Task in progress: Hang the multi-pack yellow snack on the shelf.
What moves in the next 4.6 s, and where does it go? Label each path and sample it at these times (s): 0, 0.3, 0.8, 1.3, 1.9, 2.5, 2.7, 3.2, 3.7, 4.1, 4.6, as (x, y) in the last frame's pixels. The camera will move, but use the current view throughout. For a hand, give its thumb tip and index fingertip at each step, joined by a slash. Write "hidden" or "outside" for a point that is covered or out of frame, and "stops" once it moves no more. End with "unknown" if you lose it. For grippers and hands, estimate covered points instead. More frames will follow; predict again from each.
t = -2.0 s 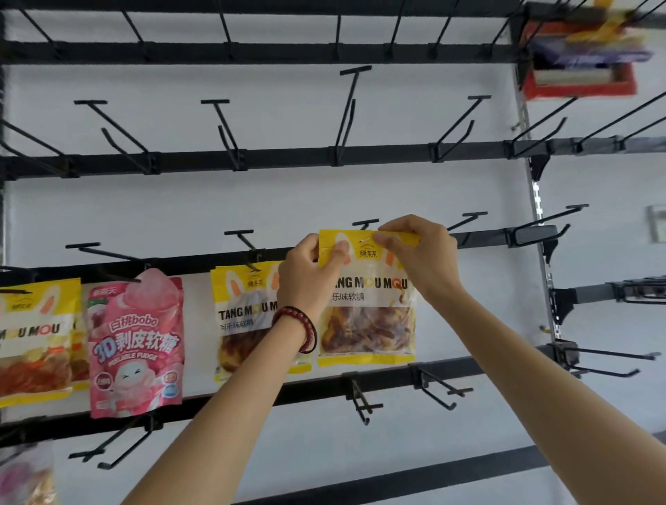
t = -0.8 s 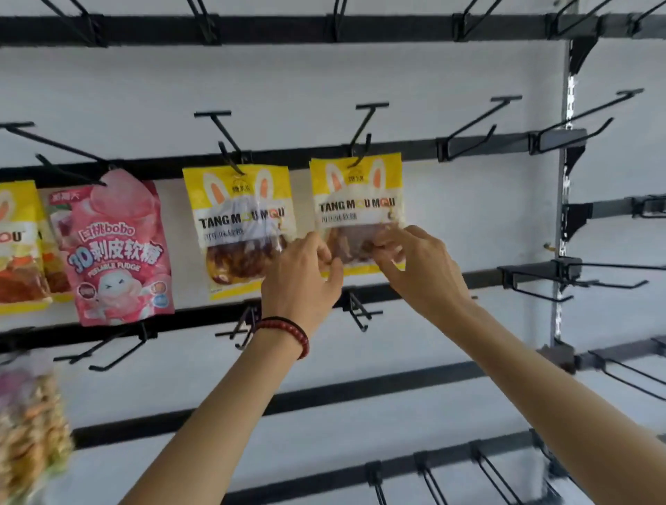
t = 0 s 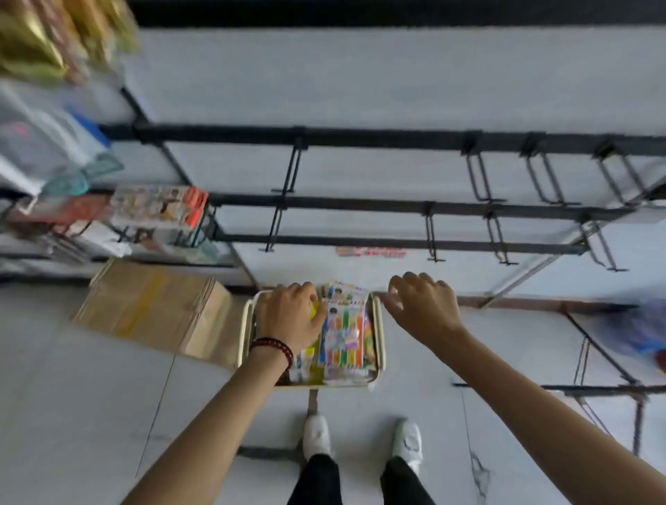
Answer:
yellow cola gummy bag: hidden (290, 329) (290, 329) (290, 329) (289, 337) (286, 341) (271, 341) (239, 324) (232, 288) (195, 142) outside
yellow cola gummy bag: hidden hidden (297, 311) (297, 311) (297, 315) (291, 319) (281, 317) (298, 315) (355, 269) (379, 143) outside
left hand: (329, 297)/(315, 299) (300, 333)/(291, 335) (290, 342)/(283, 327) (300, 337)/(284, 312) (296, 327)/(287, 324) (287, 330)/(288, 326) (265, 330)/(266, 325) (225, 312)/(223, 312) (208, 255)/(207, 251) (130, 24)/(141, 30) unknown
right hand: (380, 288)/(389, 280) (339, 319)/(346, 314) (321, 331)/(328, 317) (310, 328)/(319, 310) (311, 321)/(313, 316) (301, 317)/(302, 313) (290, 308)/(289, 304) (305, 298)/(300, 294) (366, 237)/(352, 226) (419, 24)/(393, 6) unknown

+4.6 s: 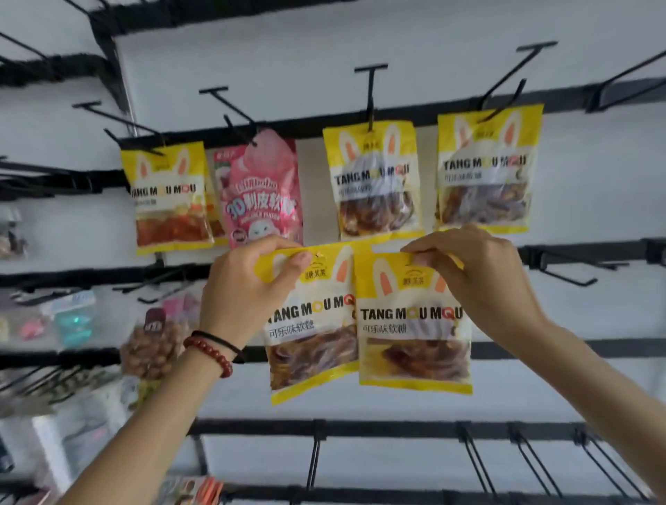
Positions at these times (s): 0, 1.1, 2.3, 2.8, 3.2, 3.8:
yellow cola gummy bag: (310, 321) (376, 167) (382, 175) stops
yellow cola gummy bag: (414, 321) (473, 197) (504, 158) (505, 168) (495, 175) (481, 177)
left hand: (310, 249)/(304, 255) (365, 80)/(369, 86) (506, 71)/(497, 86) (472, 83)/(466, 102) (480, 97)/(468, 114) (479, 116)/(442, 101)
right hand: (422, 253)/(406, 247) (491, 103)/(472, 100) (546, 61)/(536, 61) (527, 56)/(566, 46) (522, 87)/(565, 78) (505, 137)/(515, 112)

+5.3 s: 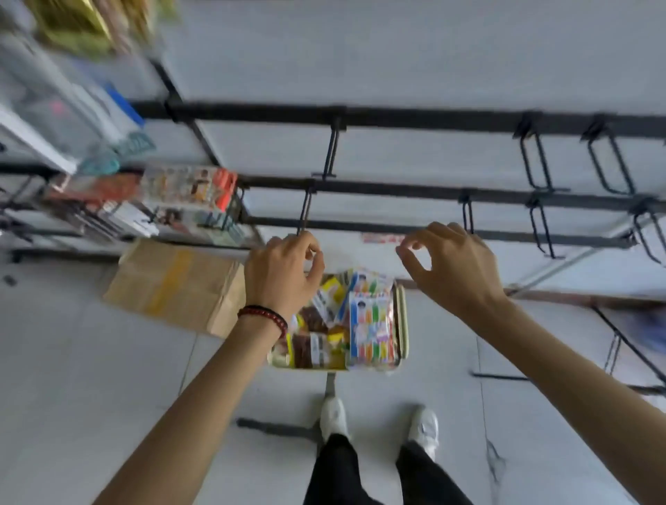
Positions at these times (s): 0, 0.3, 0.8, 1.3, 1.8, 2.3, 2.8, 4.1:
yellow cola gummy bag: (315, 350) (315, 350) (315, 350) (316, 344) (294, 339) (247, 299) (265, 280) hidden
yellow cola gummy bag: (325, 304) (325, 304) (325, 304) (325, 304) (309, 315) (314, 296) (367, 253) hidden
left hand: (318, 254)/(314, 254) (301, 303)/(297, 299) (317, 330)/(313, 319) (335, 346)/(332, 327) (285, 337)/(282, 334) (235, 300)/(235, 299) (246, 255)/(240, 251) unknown
right hand: (400, 246)/(405, 247) (378, 290)/(382, 288) (341, 305)/(343, 294) (334, 302)/(340, 281) (316, 299)/(320, 291) (317, 289)/(318, 282) (369, 229)/(360, 218) unknown

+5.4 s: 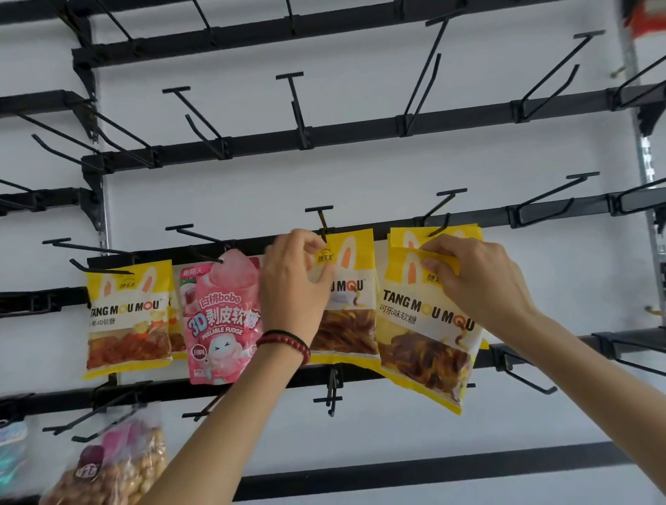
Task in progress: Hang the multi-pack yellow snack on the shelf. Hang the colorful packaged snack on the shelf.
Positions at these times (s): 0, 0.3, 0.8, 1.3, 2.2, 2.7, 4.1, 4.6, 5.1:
yellow cola gummy bag: (432, 323) (455, 308) (469, 277) (457, 280) (455, 287) (448, 286) hidden hidden hidden
left hand: (333, 257)/(319, 244) (419, 249)/(394, 229) (426, 217)/(404, 245) (418, 222)/(412, 246) (418, 234)/(401, 257) (432, 278)/(416, 263) outside outside outside
right hand: (430, 252)/(421, 244) (456, 234)/(443, 228) (474, 215)/(490, 200) (466, 222)/(472, 236) (461, 231)/(465, 244) (462, 266)/(466, 248) outside outside outside

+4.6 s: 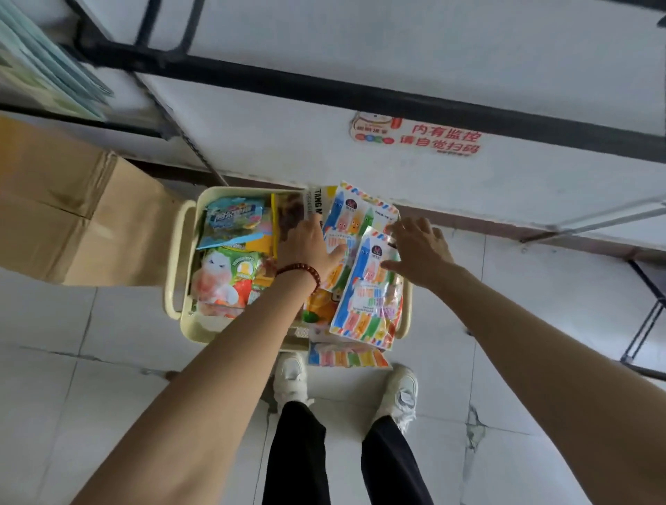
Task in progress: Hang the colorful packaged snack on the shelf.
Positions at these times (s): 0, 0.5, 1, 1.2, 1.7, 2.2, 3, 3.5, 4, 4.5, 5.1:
colorful pencil candy pack: (352, 231) (315, 250) (282, 277) (277, 279) (168, 366) hidden hidden hidden hidden hidden hidden
colorful pencil candy pack: (373, 289) (370, 287) (357, 261) (366, 252) (411, 299) hidden hidden hidden hidden hidden hidden
yellow cola gummy bag: (307, 211) (324, 195) (317, 215) stops
left hand: (343, 242)/(317, 217) (311, 250)/(287, 230) (289, 236)/(274, 231) (285, 231)/(270, 233) (194, 264)/(203, 252) unknown
right hand: (380, 260)/(388, 222) (375, 241)/(382, 226) (355, 210)/(363, 201) (366, 211)/(375, 203) (438, 237)/(426, 211) unknown

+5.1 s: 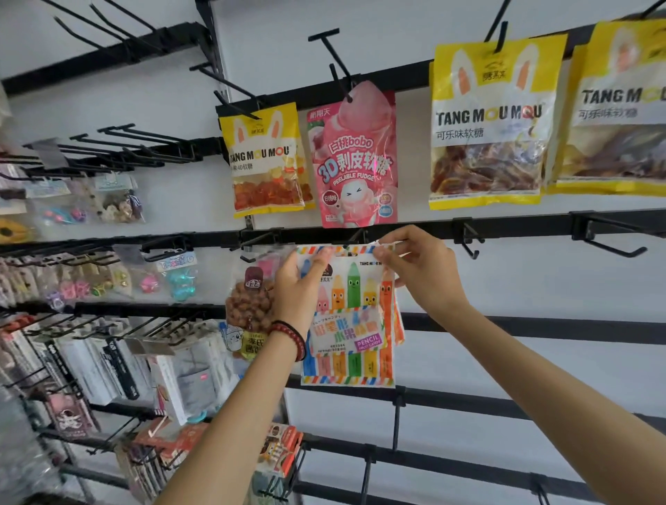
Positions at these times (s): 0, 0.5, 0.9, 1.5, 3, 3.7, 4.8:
colorful pencil candy pack: (348, 315) (352, 325) (357, 307) (360, 302) hidden hidden (365, 338)
left hand: (332, 240)/(316, 249) (335, 250)/(321, 264) (344, 260)/(321, 244) (349, 261)/(326, 238) outside outside outside
right hand: (377, 246)/(384, 246) (376, 250)/(380, 248) (387, 252)/(393, 240) (391, 243)/(402, 254) outside outside outside

